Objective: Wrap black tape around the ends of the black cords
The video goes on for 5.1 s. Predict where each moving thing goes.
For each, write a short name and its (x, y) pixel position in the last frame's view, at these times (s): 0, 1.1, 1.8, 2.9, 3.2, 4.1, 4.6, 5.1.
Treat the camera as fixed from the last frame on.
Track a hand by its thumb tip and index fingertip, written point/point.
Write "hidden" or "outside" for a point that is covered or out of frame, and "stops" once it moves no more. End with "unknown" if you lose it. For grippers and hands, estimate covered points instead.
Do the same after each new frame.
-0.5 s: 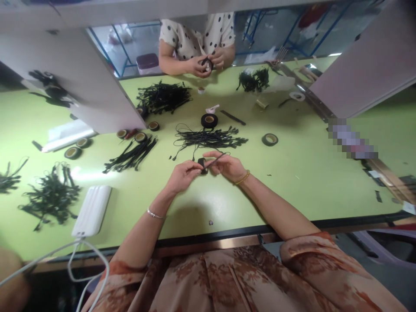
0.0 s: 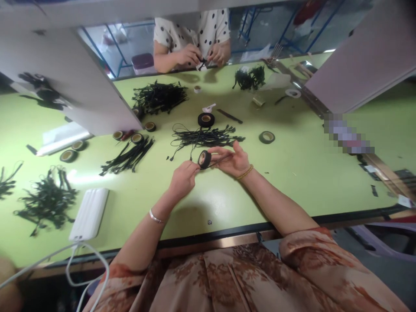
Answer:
black tape roll: (205, 159) (202, 168) (207, 174) (205, 164) (204, 166) (208, 175) (208, 163) (204, 168)
black cord: (200, 167) (193, 166) (204, 172) (195, 163) (195, 162) (207, 176) (205, 171) (198, 165)
right hand: (233, 141)/(209, 152) (207, 176)/(210, 168) (207, 160)/(212, 160) (209, 171)/(212, 163) (208, 174)/(207, 168) (205, 173)/(204, 170) (212, 169)/(215, 156) (210, 160)/(210, 157)

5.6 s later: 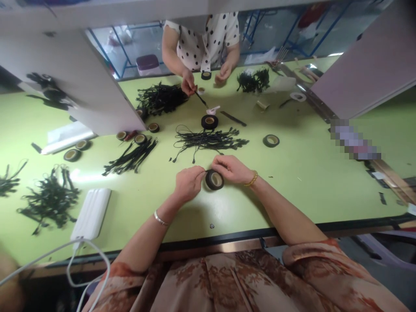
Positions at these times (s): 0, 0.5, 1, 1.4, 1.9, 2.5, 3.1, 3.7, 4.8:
black tape roll: (214, 179) (212, 179) (212, 176) (209, 181) (209, 175) (209, 168) (204, 168) (200, 170) (206, 169)
black cord: (207, 171) (204, 172) (201, 169) (207, 170) (207, 171) (208, 175) (195, 166) (194, 164) (207, 176)
left hand: (203, 173)/(204, 177) (201, 175)/(204, 176) (196, 170)/(197, 176) (202, 172)/(204, 171) (203, 175)/(202, 180) (206, 182)/(208, 184) (197, 164)/(195, 170) (194, 163)/(189, 174) (206, 180)/(202, 183)
right hand: (212, 168)/(215, 172) (212, 166)/(216, 171) (214, 166)/(217, 169) (210, 171)/(214, 174) (209, 163)/(218, 177) (209, 168)/(215, 160) (211, 175)/(212, 166) (202, 175)/(207, 170) (210, 172)/(209, 162)

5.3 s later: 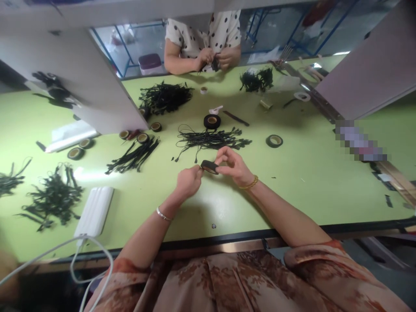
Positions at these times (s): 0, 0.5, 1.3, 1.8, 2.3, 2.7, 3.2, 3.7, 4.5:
black cord: (202, 170) (198, 163) (211, 175) (200, 167) (200, 162) (205, 170) (211, 175) (196, 165) (209, 175)
right hand: (214, 170)/(218, 158) (211, 178)/(213, 169) (212, 162)/(211, 159) (213, 171)/(217, 159) (209, 169)/(212, 161) (211, 154)/(206, 161) (212, 163)/(221, 155) (209, 175)/(214, 164) (206, 163)/(204, 165)

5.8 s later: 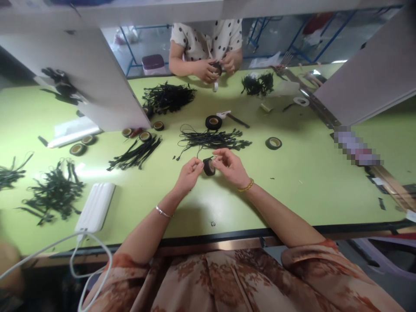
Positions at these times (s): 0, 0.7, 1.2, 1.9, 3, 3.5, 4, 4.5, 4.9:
black tape roll: (209, 167) (218, 177) (211, 172) (222, 176) (215, 175) (210, 173) (210, 172) (215, 158) (212, 164)
black cord: (203, 162) (210, 168) (206, 166) (208, 171) (207, 166) (205, 167) (206, 173) (207, 173) (203, 170)
left hand: (205, 163)/(200, 169) (210, 168)/(203, 178) (204, 168)/(204, 173) (206, 174)/(203, 181) (203, 168)/(205, 169) (204, 169)/(202, 171) (208, 174)/(207, 177) (210, 176)/(209, 174) (207, 173)/(204, 173)
right hand: (211, 162)/(213, 155) (217, 160)/(217, 163) (210, 163)/(214, 167) (219, 160)/(224, 168) (216, 159)/(225, 168) (212, 161)/(217, 172) (206, 167)/(212, 163) (219, 157)/(227, 154) (217, 163)/(225, 159)

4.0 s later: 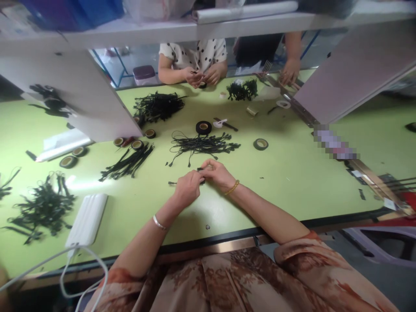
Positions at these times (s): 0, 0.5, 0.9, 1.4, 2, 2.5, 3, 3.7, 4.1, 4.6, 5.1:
black tape roll: (202, 176) (206, 162) (203, 168) (200, 169) (204, 170) (202, 168) (202, 172) (205, 171) (204, 171) (202, 175) (205, 177)
black cord: (199, 178) (199, 177) (195, 174) (193, 171) (203, 180) (193, 170) (195, 168) (205, 179) (202, 180) (192, 168) (198, 173)
left hand: (201, 178)/(200, 181) (202, 180)/(201, 178) (200, 177)/(197, 178) (197, 168)/(192, 174) (204, 181)/(203, 187) (194, 169)/(192, 176) (197, 169)/(195, 175) (205, 183)/(206, 183) (202, 182)/(201, 182) (190, 171)/(193, 172) (197, 174)/(199, 177)
right hand: (197, 172)/(203, 168) (209, 161)/(217, 158) (207, 167)/(215, 163) (202, 174)/(203, 166) (203, 167)/(211, 160) (205, 172)/(211, 165) (203, 165)/(202, 165) (202, 168)/(210, 161) (204, 167)/(214, 162) (201, 166)/(204, 169) (201, 178)/(199, 177)

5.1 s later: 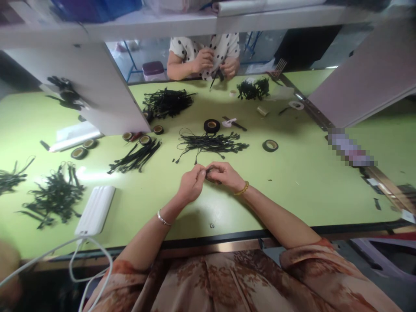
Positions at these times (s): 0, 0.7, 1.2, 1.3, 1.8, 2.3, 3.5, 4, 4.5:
black tape roll: (212, 175) (214, 184) (212, 187) (212, 187) (211, 186) hidden hidden hidden (212, 171)
left hand: (204, 171)/(205, 175) (204, 174)/(204, 179) (205, 178)/(200, 183) (204, 176)/(198, 184) (202, 174)/(200, 180) (200, 176)/(200, 178) (205, 166)/(201, 176) (207, 168)/(203, 180) (204, 180)/(207, 182)
right hand: (208, 176)/(206, 175) (204, 180)/(206, 179) (203, 183)/(205, 183) (202, 183)/(204, 183) (203, 181)/(205, 180) (204, 178)/(206, 181) (202, 170)/(204, 171) (210, 164)/(206, 170) (210, 161)/(215, 171)

